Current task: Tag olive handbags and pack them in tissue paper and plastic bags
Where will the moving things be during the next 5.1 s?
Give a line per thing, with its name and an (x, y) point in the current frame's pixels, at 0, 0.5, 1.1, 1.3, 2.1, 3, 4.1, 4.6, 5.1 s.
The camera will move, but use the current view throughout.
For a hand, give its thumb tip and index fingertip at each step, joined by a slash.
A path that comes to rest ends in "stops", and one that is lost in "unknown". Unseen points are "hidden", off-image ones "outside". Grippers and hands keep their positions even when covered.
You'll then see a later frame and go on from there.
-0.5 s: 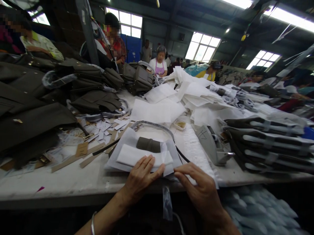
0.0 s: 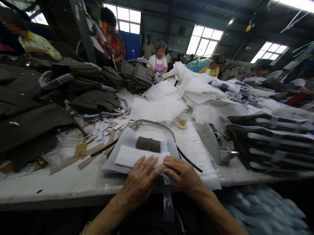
white tissue strip: (166, 163) (167, 164) (166, 164) (166, 165) (168, 178) (171, 185) (168, 164) stops
left hand: (153, 175)/(164, 165) (161, 173)/(166, 167) (159, 174)/(166, 172) (158, 175)/(164, 174) (157, 176)/(169, 170) (163, 178)/(170, 171) (165, 170)/(167, 173) (166, 176)/(171, 171) (167, 178)/(172, 169)
right hand: (166, 169)/(162, 164) (171, 171)/(165, 167) (167, 154)/(166, 149) (168, 155)/(167, 151) (181, 201)/(172, 194) (180, 201)/(169, 200) (166, 159)/(165, 162) (166, 159)/(167, 160) (200, 145)/(200, 147)

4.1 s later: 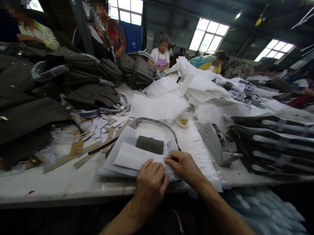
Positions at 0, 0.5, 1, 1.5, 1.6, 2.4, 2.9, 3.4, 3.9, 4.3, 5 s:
olive handbag wrapped in tissue: (145, 153) (145, 153) (145, 153) (145, 153) (145, 153) (145, 153) (145, 153) (145, 153) (145, 153) (145, 153) (156, 157)
white tissue strip: (169, 166) (170, 166) (169, 167) (169, 164) (169, 165) (169, 165) (170, 167) (169, 164) hidden hidden (180, 160)
piece of clear tape: hidden hidden hidden hidden hidden (234, 163) (166, 161) (166, 160) hidden hidden hidden
left hand: (165, 172)/(167, 175) (167, 179)/(172, 173) (167, 180)/(173, 172) (168, 178)/(174, 172) (168, 178)/(175, 172) (167, 179)/(175, 173) (167, 181)/(173, 171) (167, 178)/(172, 170) (168, 179)/(173, 169) (168, 181)/(172, 170) (125, 170)/(127, 157)
right hand: (167, 160)/(165, 163) (166, 160)/(168, 161) (204, 147)/(203, 149) (238, 145)/(236, 152) (229, 143)/(230, 149) (233, 164)/(235, 169) (169, 162)/(169, 161) (164, 151)/(161, 140) (166, 158)/(162, 151) (155, 164)/(150, 155) (136, 174)/(135, 156)

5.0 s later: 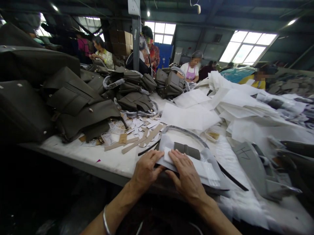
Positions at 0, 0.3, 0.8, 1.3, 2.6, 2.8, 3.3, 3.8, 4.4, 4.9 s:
olive handbag wrapped in tissue: (186, 161) (188, 160) (188, 159) (189, 159) (188, 159) (189, 160) (192, 158) (187, 155) (182, 147) (183, 146)
white tissue strip: hidden hidden hidden hidden hidden hidden hidden hidden (235, 189) (227, 191)
left hand: (160, 163)/(164, 153) (162, 163)/(167, 161) (160, 155)/(165, 159) (157, 174)/(164, 158) (163, 162)/(157, 140) (164, 161)/(159, 139) (167, 165)/(182, 154) (164, 164)/(178, 156) (155, 155)/(160, 145) (154, 155)/(160, 145)
right hand: (170, 170)/(169, 153) (170, 170)/(171, 153) (175, 164)/(177, 152) (171, 169)/(171, 156) (174, 168)/(171, 155) (168, 173)/(173, 157) (175, 166)/(175, 156) (172, 161)/(169, 156) (229, 198)/(224, 193) (231, 197)/(228, 196)

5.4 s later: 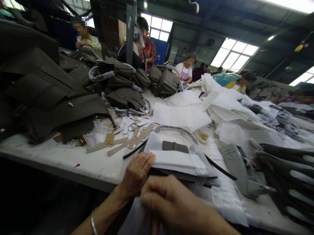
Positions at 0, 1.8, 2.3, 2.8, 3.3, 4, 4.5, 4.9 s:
olive handbag wrapped in tissue: (175, 157) (174, 144) (173, 142) (168, 135) (175, 156) (179, 160) stops
white tissue strip: (137, 215) (146, 158) (145, 163) (142, 165) (153, 168) (157, 175) (159, 157) (157, 174)
left hand: (147, 164)/(156, 157) (137, 162)/(144, 147) (135, 158)/(145, 148) (138, 153)/(137, 143) (149, 163)/(156, 153) (150, 170)/(162, 161) (149, 173)/(161, 163) (158, 170)/(162, 168)

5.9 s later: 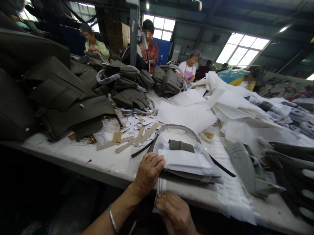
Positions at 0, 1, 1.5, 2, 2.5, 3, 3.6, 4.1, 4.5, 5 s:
white tissue strip: (160, 186) (163, 156) (163, 154) (164, 156) (164, 155) (169, 156) (170, 155) (170, 155) (167, 156) (165, 156)
piece of clear tape: hidden hidden hidden hidden hidden hidden hidden (280, 190) (277, 202) (168, 159)
left hand: (162, 165)/(167, 162) (163, 158)/(162, 162) (167, 172)/(171, 163) (166, 173)/(172, 164) (165, 171)/(171, 163) (168, 172)/(174, 163) (167, 174)/(174, 165) (166, 173)/(174, 164) (165, 170)/(172, 163) (165, 171)/(171, 164)
right hand: (163, 209)/(155, 210) (165, 157)/(167, 161) (166, 155)/(166, 157) (168, 140)/(166, 139) (166, 155)/(167, 151) (225, 132)/(226, 137) (271, 173)/(269, 177) (289, 192)/(286, 195) (278, 198)/(278, 204) (174, 162)/(174, 165)

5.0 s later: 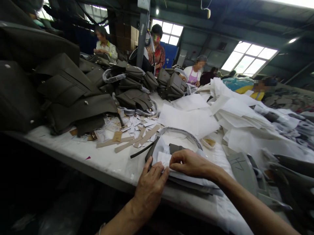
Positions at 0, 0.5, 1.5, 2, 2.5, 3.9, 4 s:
white tissue strip: (164, 160) (157, 159) (164, 168) stops
brown hang tag: (117, 136) (117, 136) (117, 136) (117, 139) (114, 137) (141, 140) (142, 136)
left hand: (163, 176)/(170, 168) (162, 175)/(169, 168) (152, 171)/(155, 165) (122, 130)/(119, 131) (123, 125)/(119, 131) (149, 155)/(154, 141) (151, 153)/(154, 146)
right hand: (173, 167)/(172, 171) (163, 167)/(164, 158) (164, 158)/(165, 143) (165, 156)/(164, 144) (165, 154)/(165, 141) (157, 120)/(153, 122) (157, 116)/(155, 118)

